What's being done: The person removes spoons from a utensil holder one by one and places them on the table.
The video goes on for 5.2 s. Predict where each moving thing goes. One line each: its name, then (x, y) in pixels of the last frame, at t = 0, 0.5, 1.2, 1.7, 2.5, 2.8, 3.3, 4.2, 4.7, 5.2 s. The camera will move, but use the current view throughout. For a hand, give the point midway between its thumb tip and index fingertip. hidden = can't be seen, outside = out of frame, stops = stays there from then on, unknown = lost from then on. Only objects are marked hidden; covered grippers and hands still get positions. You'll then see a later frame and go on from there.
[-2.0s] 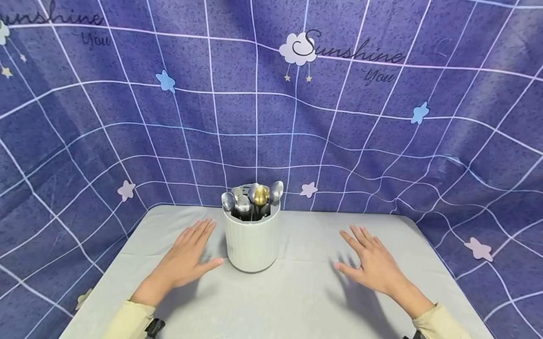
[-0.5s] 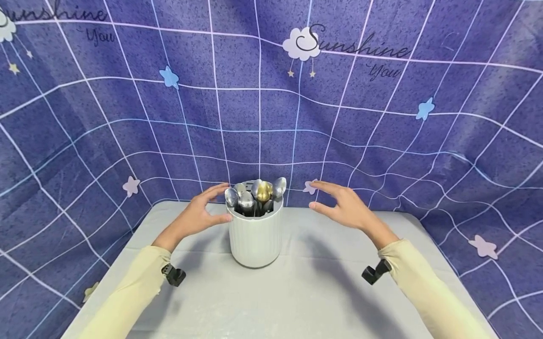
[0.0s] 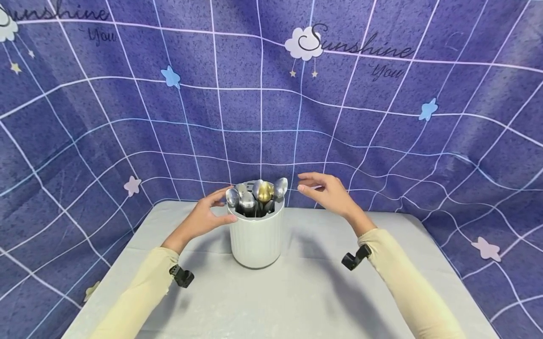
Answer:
white-handled steel spoon: (281, 191) (281, 191) (280, 191) (279, 190) (277, 184) (275, 184) (273, 181) (297, 173) (301, 198) (299, 215)
right hand: (293, 182) (281, 182) (276, 186) (276, 185) (275, 179) (275, 174) (273, 164) (303, 148) (306, 172) (301, 189)

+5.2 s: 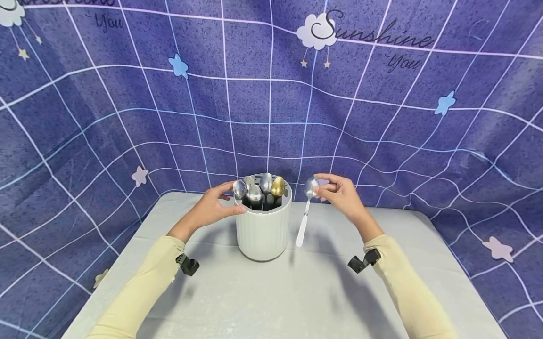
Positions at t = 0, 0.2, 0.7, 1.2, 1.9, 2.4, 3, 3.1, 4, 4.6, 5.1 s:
white-handled steel spoon: (306, 210) (305, 216) (302, 232) (302, 240) (301, 245) (300, 248) (298, 250) (298, 250) (297, 253) stops
right hand: (309, 184) (306, 189) (301, 203) (300, 213) (298, 219) (298, 221) (296, 223) (296, 224) (295, 229) (305, 228) (304, 212)

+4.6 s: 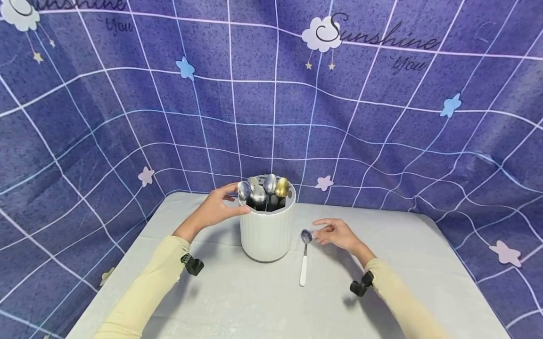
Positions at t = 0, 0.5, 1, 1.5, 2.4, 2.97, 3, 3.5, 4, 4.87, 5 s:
right hand: (309, 229) (308, 213) (302, 188) (289, 176) (278, 186) (277, 187) (277, 188) (277, 188) (274, 189) (275, 179) (275, 176)

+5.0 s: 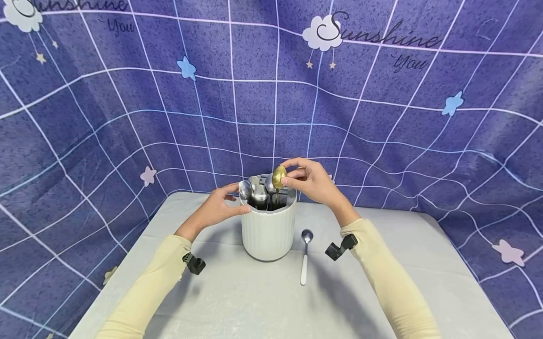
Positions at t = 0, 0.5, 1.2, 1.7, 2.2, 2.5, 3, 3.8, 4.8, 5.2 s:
ornate gold spoon: (278, 184) (281, 177) (292, 168) (309, 177) (318, 191) (321, 200) (323, 219) (325, 241) (324, 251) (324, 251)
right hand: (276, 176) (279, 164) (293, 150) (310, 154) (318, 169) (320, 179) (322, 197) (323, 217) (322, 226) (321, 225)

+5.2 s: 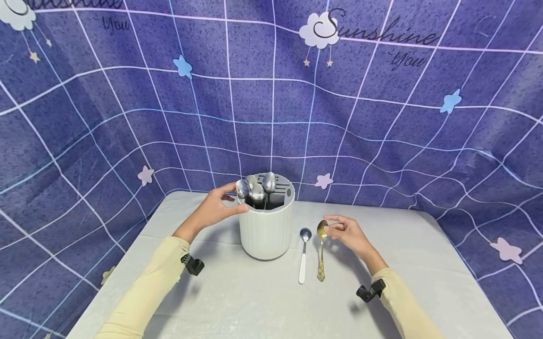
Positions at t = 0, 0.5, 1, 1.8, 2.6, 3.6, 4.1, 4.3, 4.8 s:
right hand: (319, 224) (317, 227) (316, 229) (316, 233) (324, 236) (305, 192) (287, 178) (280, 177) (269, 178)

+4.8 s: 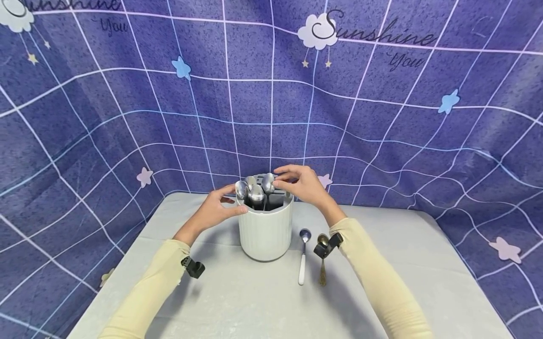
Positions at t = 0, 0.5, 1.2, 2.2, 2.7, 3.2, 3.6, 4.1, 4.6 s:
plain silver spoon: (268, 186) (268, 186) (270, 186) (274, 185) (274, 180) (275, 172) (276, 166) (293, 166) (317, 175)
right hand: (268, 179) (264, 181) (267, 182) (271, 177) (272, 165) (274, 153) (276, 143) (293, 141) (317, 151)

